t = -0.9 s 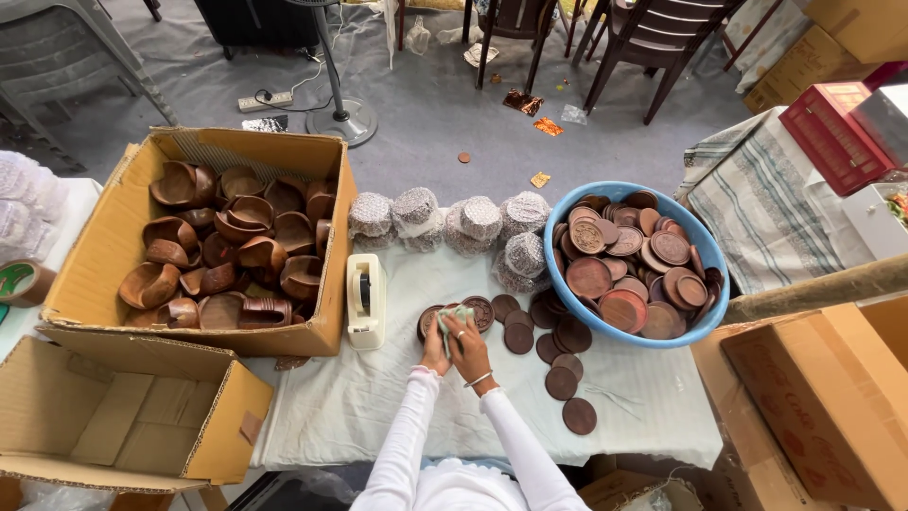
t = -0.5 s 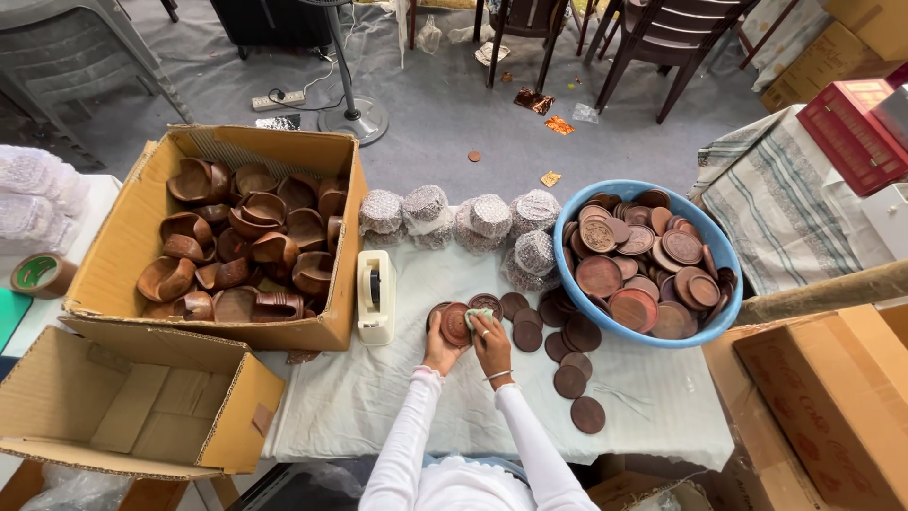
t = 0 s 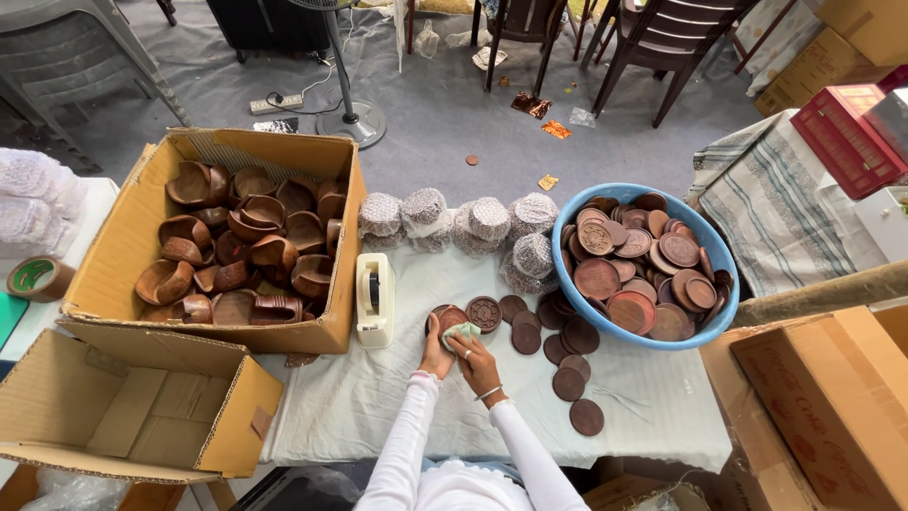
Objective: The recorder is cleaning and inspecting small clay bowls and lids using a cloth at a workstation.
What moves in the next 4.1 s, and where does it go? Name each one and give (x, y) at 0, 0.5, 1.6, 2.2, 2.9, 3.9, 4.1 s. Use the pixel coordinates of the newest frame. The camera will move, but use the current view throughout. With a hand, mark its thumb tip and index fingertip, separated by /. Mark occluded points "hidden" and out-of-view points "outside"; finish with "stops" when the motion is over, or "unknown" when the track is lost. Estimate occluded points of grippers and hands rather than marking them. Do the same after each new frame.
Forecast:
round brown clay lid: (450, 322) (451, 341) (442, 320) stops
light green cloth: (460, 335) (528, 352) stops
clear bubble wrap sheet: hidden hidden hidden hidden hidden (425, 395) (454, 377)
left hand: (430, 313)/(453, 306) (425, 320)/(449, 323) (395, 334)/(406, 332) (296, 386)/(257, 392) (270, 385)/(238, 393) (383, 360)/(392, 345) (400, 358)/(440, 363)
right hand: (456, 351)/(447, 335) (459, 354)/(479, 317) (425, 339)/(453, 298) (518, 397)/(530, 379) (524, 389)/(532, 382) (432, 348)/(433, 326) (452, 324)/(449, 298)

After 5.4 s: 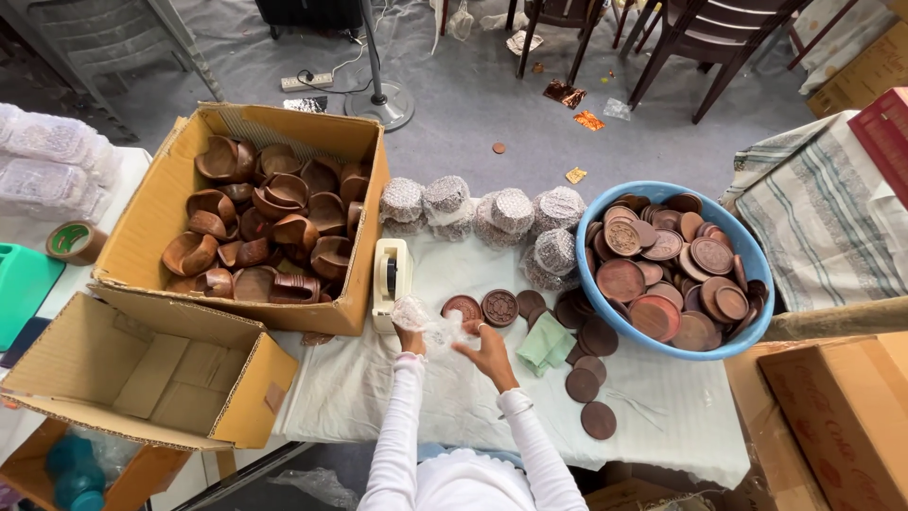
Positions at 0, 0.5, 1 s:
clear bubble wrap sheet: (431, 328) (463, 327) (451, 338)
left hand: (404, 307)/(396, 299) (405, 312)/(398, 306) (423, 310)/(417, 315)
right hand: (453, 343)/(465, 325) (524, 315)/(518, 313) (465, 370)/(473, 306)

